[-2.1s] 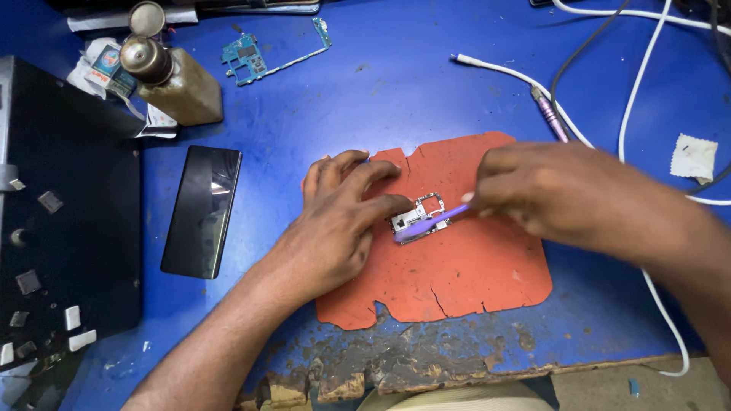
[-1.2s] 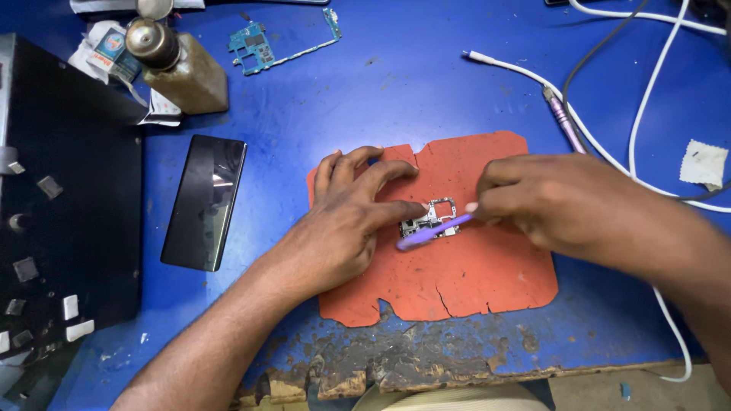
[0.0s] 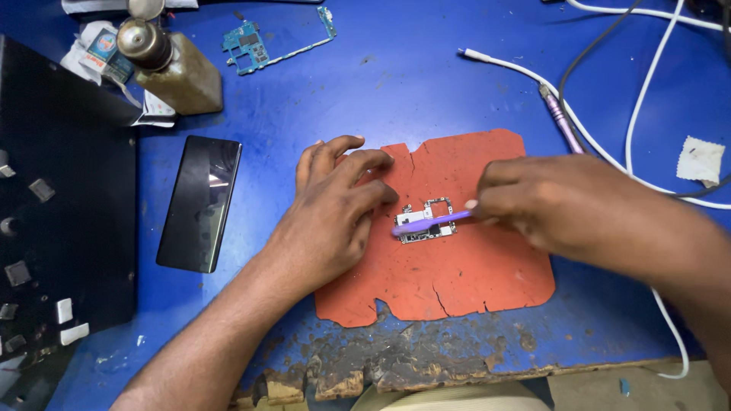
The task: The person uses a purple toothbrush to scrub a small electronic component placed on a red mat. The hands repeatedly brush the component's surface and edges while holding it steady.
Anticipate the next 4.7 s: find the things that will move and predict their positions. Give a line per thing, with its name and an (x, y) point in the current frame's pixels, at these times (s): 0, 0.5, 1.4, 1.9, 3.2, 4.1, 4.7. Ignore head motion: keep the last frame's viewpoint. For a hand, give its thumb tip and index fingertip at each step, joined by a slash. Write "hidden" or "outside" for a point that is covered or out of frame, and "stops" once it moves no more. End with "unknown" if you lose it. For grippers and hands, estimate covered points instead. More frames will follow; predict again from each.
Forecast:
purple toothbrush: (440, 220) (451, 220) (452, 214) (457, 219) (448, 211) (440, 207) (447, 207)
right hand: (524, 216)/(482, 213) (523, 221)/(486, 211) (515, 225)/(497, 213) (508, 230)/(490, 217) (512, 215)/(490, 206) (511, 226)/(480, 205) (517, 218)/(495, 202)

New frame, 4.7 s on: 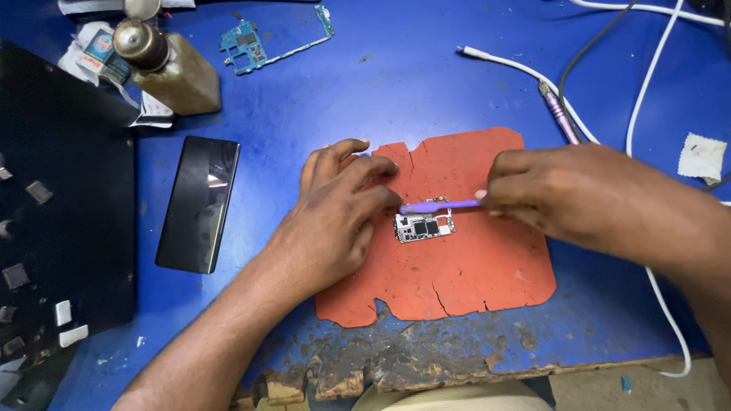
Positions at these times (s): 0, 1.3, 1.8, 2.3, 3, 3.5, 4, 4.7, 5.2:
purple toothbrush: (448, 205) (461, 220) (437, 228) (459, 211) (442, 229) (451, 226) (441, 229) (455, 213) (442, 219)
right hand: (518, 217)/(496, 201) (511, 229)/(492, 218) (511, 231)/(487, 223) (512, 224)/(496, 209) (513, 239)/(484, 225) (504, 235)/(490, 225) (497, 240)/(483, 225) (503, 229)/(486, 212) (511, 234)/(484, 215)

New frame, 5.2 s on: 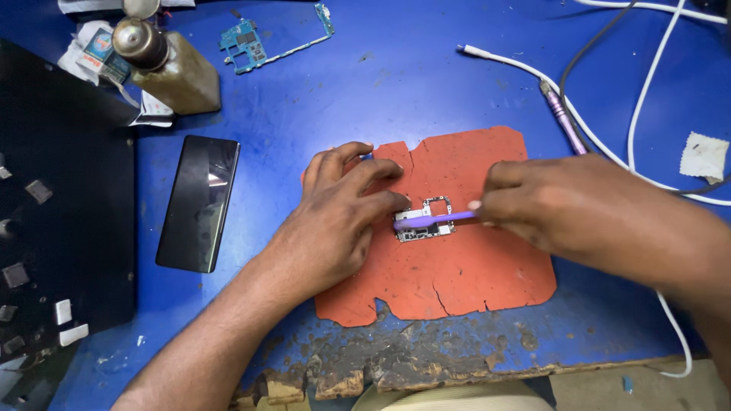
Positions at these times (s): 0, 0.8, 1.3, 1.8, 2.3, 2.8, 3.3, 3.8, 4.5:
purple toothbrush: (442, 218) (445, 217) (455, 225) (434, 231) (449, 218) (437, 219) (442, 213) (455, 212) (453, 214)

